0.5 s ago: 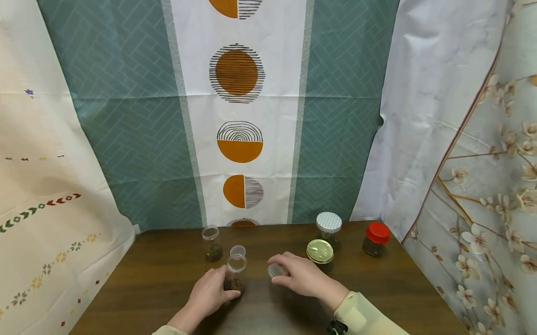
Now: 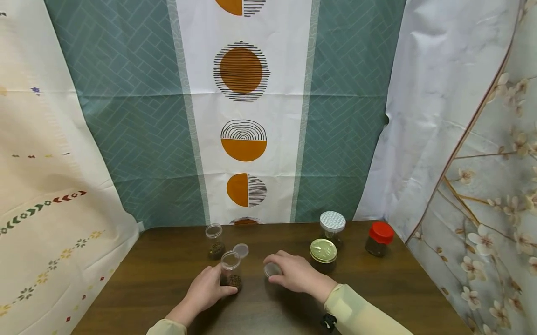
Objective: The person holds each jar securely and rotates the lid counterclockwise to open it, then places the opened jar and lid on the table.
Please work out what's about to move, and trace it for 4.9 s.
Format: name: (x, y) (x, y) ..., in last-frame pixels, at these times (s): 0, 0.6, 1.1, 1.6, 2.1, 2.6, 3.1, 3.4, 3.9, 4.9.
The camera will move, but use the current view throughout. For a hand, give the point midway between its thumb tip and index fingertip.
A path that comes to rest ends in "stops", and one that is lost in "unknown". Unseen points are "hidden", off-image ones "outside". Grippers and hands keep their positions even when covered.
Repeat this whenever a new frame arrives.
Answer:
small clear jar with dark contents: (232, 271) (223, 267) (217, 263) (214, 263) (211, 261) stops
small clear plastic lid: (272, 270) (261, 270) (252, 269) (245, 270) stops
left hand: (231, 284) (223, 280) (217, 276) (215, 274) (210, 273) (211, 273) (211, 273) (211, 272) (206, 262) (214, 252)
right hand: (265, 273) (255, 273) (247, 271) (240, 272) (237, 275) (235, 274) (236, 274) (236, 275) (237, 269) (253, 271)

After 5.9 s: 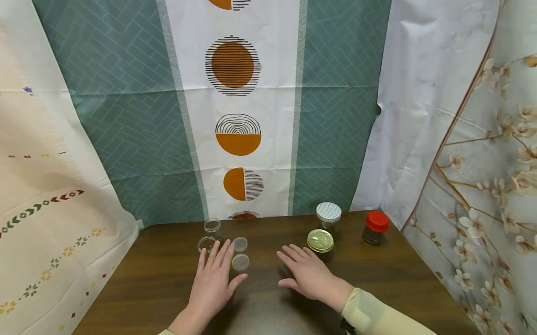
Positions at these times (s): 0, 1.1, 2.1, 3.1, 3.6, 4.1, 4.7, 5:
jar with gold lid: (320, 246) (319, 245) (318, 246) (306, 251) (297, 256) (288, 261) (285, 265) (285, 265)
left hand: (237, 260) (254, 266) (261, 266) (260, 270) (258, 271) (255, 271) (257, 269) (261, 266)
right hand: (277, 269) (306, 258) (317, 257) (307, 265) (299, 271) (290, 277) (293, 275) (296, 276)

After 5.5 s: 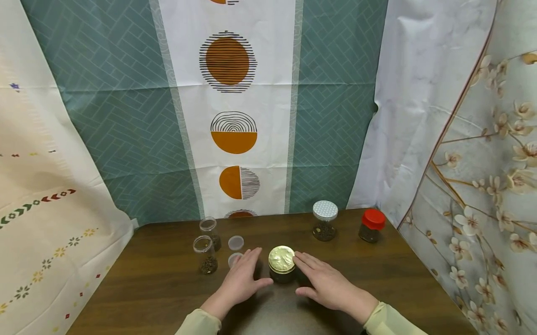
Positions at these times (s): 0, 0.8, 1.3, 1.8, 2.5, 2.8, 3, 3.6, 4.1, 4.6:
jar with gold lid: (282, 264) (282, 264) (285, 263) (286, 261) (279, 264) (276, 266) (275, 267) (271, 268) stops
left hand: (264, 265) (270, 268) (278, 268) (283, 266) (275, 269) (270, 271) (269, 272) stops

